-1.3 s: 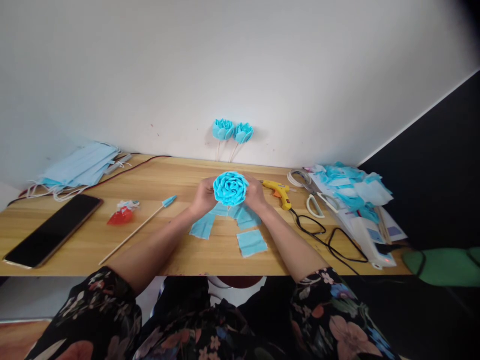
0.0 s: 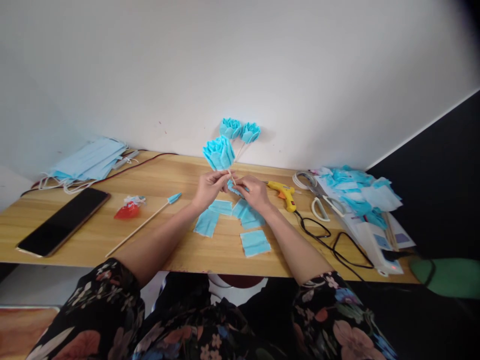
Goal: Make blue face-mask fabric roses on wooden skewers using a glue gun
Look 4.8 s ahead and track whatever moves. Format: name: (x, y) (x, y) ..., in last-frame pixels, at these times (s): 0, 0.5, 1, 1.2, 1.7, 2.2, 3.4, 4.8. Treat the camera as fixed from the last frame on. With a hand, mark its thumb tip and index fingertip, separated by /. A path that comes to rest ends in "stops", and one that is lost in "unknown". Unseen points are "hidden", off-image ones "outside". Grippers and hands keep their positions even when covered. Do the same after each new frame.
blue fabric rose on a wooden skewer: (220, 155) (223, 159) (228, 168) (231, 172) (234, 180) (237, 181) (238, 174) (224, 147)
left hand: (233, 175)/(231, 182) (235, 176)/(233, 183) (235, 180)/(228, 190) (233, 182)/(229, 190) (237, 186)/(230, 192) (239, 188)/(230, 191) (231, 186)/(229, 191) (235, 175)/(230, 173)

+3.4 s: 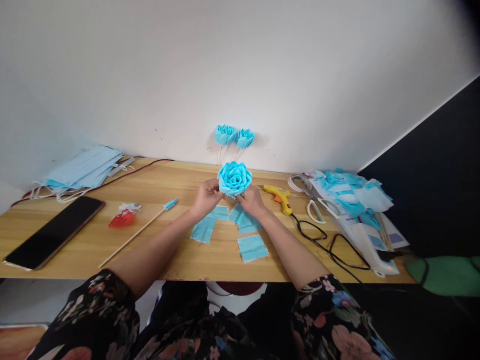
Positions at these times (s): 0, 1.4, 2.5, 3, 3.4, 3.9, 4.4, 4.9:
blue fabric rose on a wooden skewer: (234, 179) (219, 153) (229, 152) (235, 157) (220, 147) (211, 150) (234, 188) (238, 194)
left hand: (227, 191)/(226, 196) (230, 181)/(226, 179) (233, 185)/(225, 182) (235, 187)/(227, 184) (228, 178)/(222, 178) (230, 179)/(227, 179) (237, 193)/(227, 197) (238, 193)/(229, 200)
right hand: (229, 191)/(229, 194) (227, 193)/(225, 194) (229, 186)/(232, 186) (228, 187)/(234, 190) (234, 181)/(237, 187) (230, 185)/(227, 186) (231, 188)/(228, 192) (230, 188)/(230, 195)

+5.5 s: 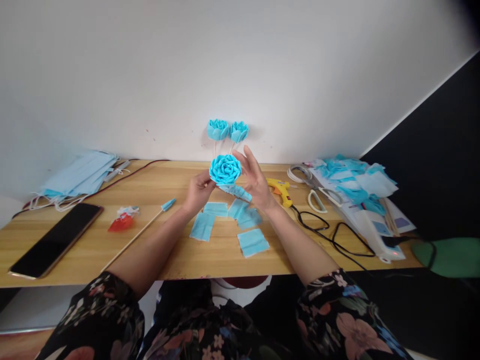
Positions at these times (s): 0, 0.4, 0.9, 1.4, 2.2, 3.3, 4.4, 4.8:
blue fabric rose on a wooden skewer: (225, 170) (236, 182) (233, 184) (232, 183) (230, 187) (229, 184) stops
left hand: (217, 180)/(218, 186) (222, 182)/(225, 185) (227, 187)/(223, 193) (229, 185)/(227, 193) (230, 188)/(222, 193) (229, 187)/(222, 193) (228, 186)/(222, 192) (225, 184)/(222, 190)
right hand: (242, 188)/(243, 148) (225, 206)/(244, 147) (220, 200)/(225, 172) (222, 212)/(232, 152) (218, 213)/(222, 166) (218, 204)/(221, 170) (219, 199)/(223, 173) (220, 202)/(224, 161)

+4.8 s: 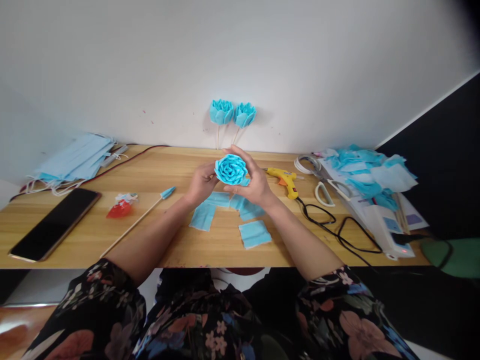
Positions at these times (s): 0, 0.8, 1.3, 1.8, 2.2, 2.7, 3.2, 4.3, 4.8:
left hand: (228, 172)/(225, 179) (226, 173)/(226, 180) (223, 169)/(221, 177) (224, 173)/(224, 175) (224, 171)/(224, 176) (222, 171)/(222, 178) (218, 177)/(223, 176) (220, 175)/(224, 170) (221, 173)/(222, 173)
right hand: (222, 192)/(227, 146) (223, 185)/(226, 163) (220, 191)/(233, 141) (219, 186)/(222, 159) (220, 186)/(225, 162) (220, 189)/(227, 147) (218, 185)/(222, 162) (221, 182)/(223, 158) (219, 189)/(228, 143)

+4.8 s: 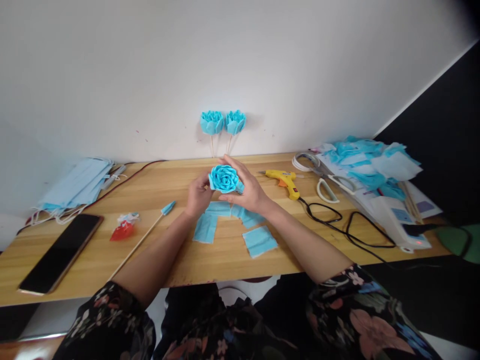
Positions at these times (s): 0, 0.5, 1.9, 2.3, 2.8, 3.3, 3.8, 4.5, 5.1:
right hand: (217, 201)/(220, 155) (217, 198)/(221, 159) (216, 199)/(225, 162) (217, 195)/(223, 158) (218, 194)/(221, 162) (219, 192)/(224, 160) (217, 196)/(221, 161) (216, 197)/(223, 171) (218, 192)/(221, 164)

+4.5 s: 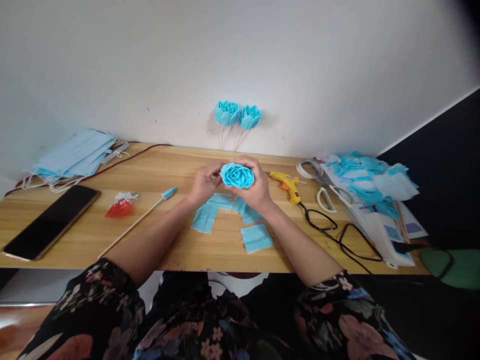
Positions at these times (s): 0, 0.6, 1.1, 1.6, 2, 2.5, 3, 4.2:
blue fabric rose on a wooden skewer: (237, 176) (232, 169) (231, 170) (232, 169) (243, 159) (249, 154) (233, 170) (198, 110)
left hand: (228, 173)/(230, 176) (223, 171)/(225, 174) (224, 173)/(225, 175) (223, 172)/(226, 172) (223, 166)/(222, 162) (216, 159)/(217, 165) (222, 173)/(226, 170) (201, 124)/(203, 126)
right hand: (223, 188)/(234, 163) (224, 183)/(232, 156) (222, 188)/(233, 157) (224, 183)/(232, 156) (234, 171)/(246, 152) (242, 165)/(251, 151) (224, 184)/(234, 159) (245, 168)/(242, 175)

